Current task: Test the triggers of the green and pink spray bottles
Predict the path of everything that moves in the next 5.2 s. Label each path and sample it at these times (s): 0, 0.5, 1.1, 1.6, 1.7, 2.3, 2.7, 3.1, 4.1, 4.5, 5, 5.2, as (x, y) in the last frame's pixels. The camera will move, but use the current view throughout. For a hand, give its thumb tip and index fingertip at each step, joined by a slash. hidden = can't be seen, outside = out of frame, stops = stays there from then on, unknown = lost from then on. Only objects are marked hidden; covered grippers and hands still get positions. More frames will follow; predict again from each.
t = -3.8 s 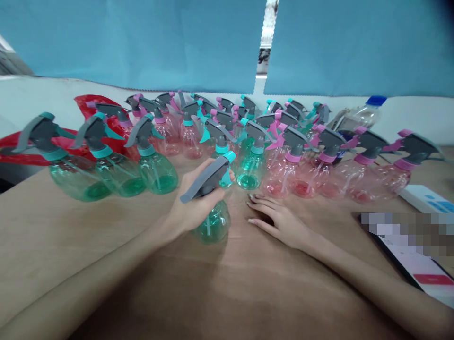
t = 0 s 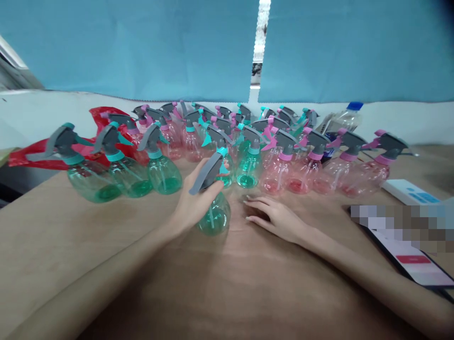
green spray bottle with grey and teal trigger head: (214, 199) (198, 195) (193, 173) (192, 167) (191, 167) (191, 162) stops
green spray bottle with grey and teal trigger head: (223, 157) (223, 157) (223, 157) (223, 157) (223, 157) (221, 162) (222, 163) (225, 181) (229, 210) (221, 207) stops
left hand: (220, 182)/(225, 168) (213, 182)/(205, 163) (166, 204)/(163, 194) (167, 208)/(169, 201) (167, 207)/(169, 202) (174, 212)/(176, 209) (180, 216)/(183, 214) (212, 189)/(202, 169) (240, 189)/(245, 178) (230, 185)/(228, 184) (231, 188)/(233, 186) (234, 187)/(233, 184)
right hand: (249, 219)/(244, 205) (197, 225)/(206, 192) (184, 189)/(200, 170) (183, 179)/(198, 160) (183, 180)/(197, 159) (219, 168)/(228, 153) (210, 168)/(224, 154) (213, 189)/(228, 173) (258, 247)/(257, 214) (262, 244)/(258, 213) (264, 241)/(258, 213) unknown

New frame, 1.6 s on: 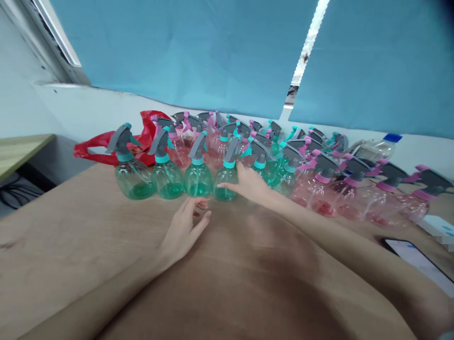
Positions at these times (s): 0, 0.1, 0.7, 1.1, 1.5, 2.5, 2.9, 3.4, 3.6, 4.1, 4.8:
green spray bottle with grey and teal trigger head: (258, 170) (258, 170) (256, 173) (255, 173) (261, 192) (278, 223) (271, 219) stops
left hand: (207, 212)/(207, 205) (207, 211)/(208, 206) (213, 216)/(214, 213) (220, 222)/(222, 220) (260, 199)/(248, 178) (292, 204)/(298, 194) (284, 199)/(283, 197) (283, 201)/(285, 200) (286, 201)/(285, 198) (285, 203)/(295, 188) (291, 203)/(300, 188)
right hand: (220, 185)/(233, 168) (220, 186)/(233, 166) (257, 179)/(264, 165) (247, 177)/(259, 165) (252, 199)/(264, 185) (298, 266)/(290, 229) (297, 263)/(289, 229) (299, 259)/(289, 228) unknown

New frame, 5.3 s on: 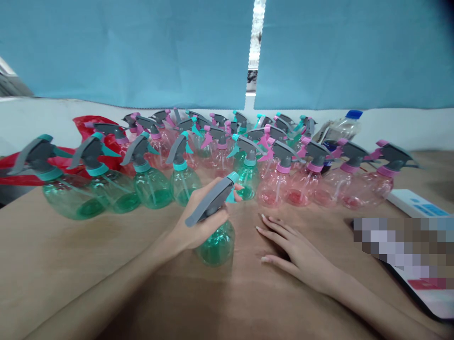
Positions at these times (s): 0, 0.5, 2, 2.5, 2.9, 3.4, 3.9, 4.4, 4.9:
left hand: (228, 210)/(239, 198) (227, 211)/(235, 201) (229, 209)/(233, 193) (225, 208)/(231, 202) (227, 209)/(232, 205) (227, 208)/(235, 189) (227, 208)/(234, 190) (228, 207)/(231, 193) (227, 207)/(236, 188)

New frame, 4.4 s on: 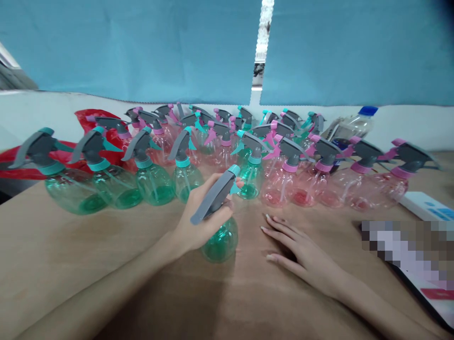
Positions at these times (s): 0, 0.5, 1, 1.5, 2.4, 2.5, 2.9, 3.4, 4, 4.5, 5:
left hand: (231, 206)/(235, 192) (230, 207)/(240, 187) (229, 206)/(231, 201) (229, 206)/(234, 201) (230, 205)/(230, 198) (230, 205)/(230, 199) (231, 205)/(234, 195) (230, 205)/(234, 197) (229, 207)/(233, 202) (230, 206)/(239, 194) (229, 207)/(240, 191)

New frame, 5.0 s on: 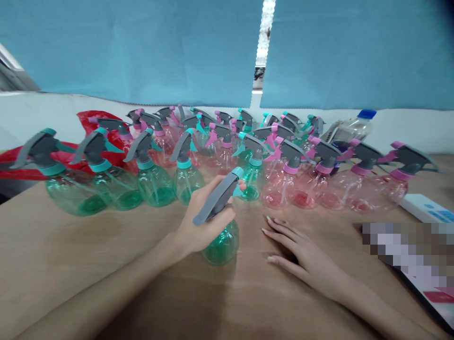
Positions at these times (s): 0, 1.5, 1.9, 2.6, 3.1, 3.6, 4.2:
green spray bottle with grey and teal trigger head: (220, 226) (221, 191) (220, 183) (221, 174) (220, 170) stops
green spray bottle with grey and teal trigger head: (253, 172) (253, 172) (253, 172) (253, 172) (251, 172) (253, 175) (260, 185)
left hand: (231, 208)/(242, 191) (235, 166)/(233, 165) (217, 197)/(211, 169) (213, 233)/(219, 224) (228, 224)/(233, 219) (236, 220)/(240, 217) (244, 216)/(245, 211)
right hand: (271, 260)/(263, 232) (234, 222)/(239, 191) (216, 193)/(223, 172) (217, 186)/(228, 164) (252, 146)/(259, 136) (249, 152)/(263, 161) (263, 157)/(275, 165)

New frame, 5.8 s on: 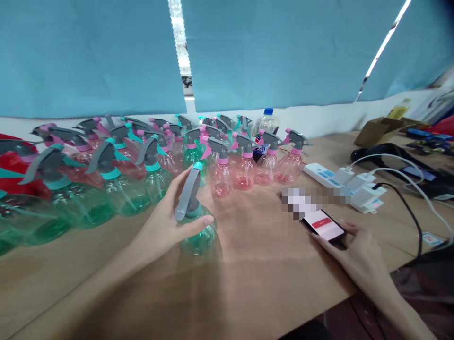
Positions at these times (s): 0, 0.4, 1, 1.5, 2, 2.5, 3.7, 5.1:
green spray bottle with grey and teal trigger head: (195, 219) (188, 216) (177, 210) (172, 211) (170, 213) (171, 210) (169, 211) (167, 211)
right hand: (318, 234)/(340, 223) (327, 230)/(345, 222) (223, 216)/(217, 211) (204, 226)/(196, 217) stops

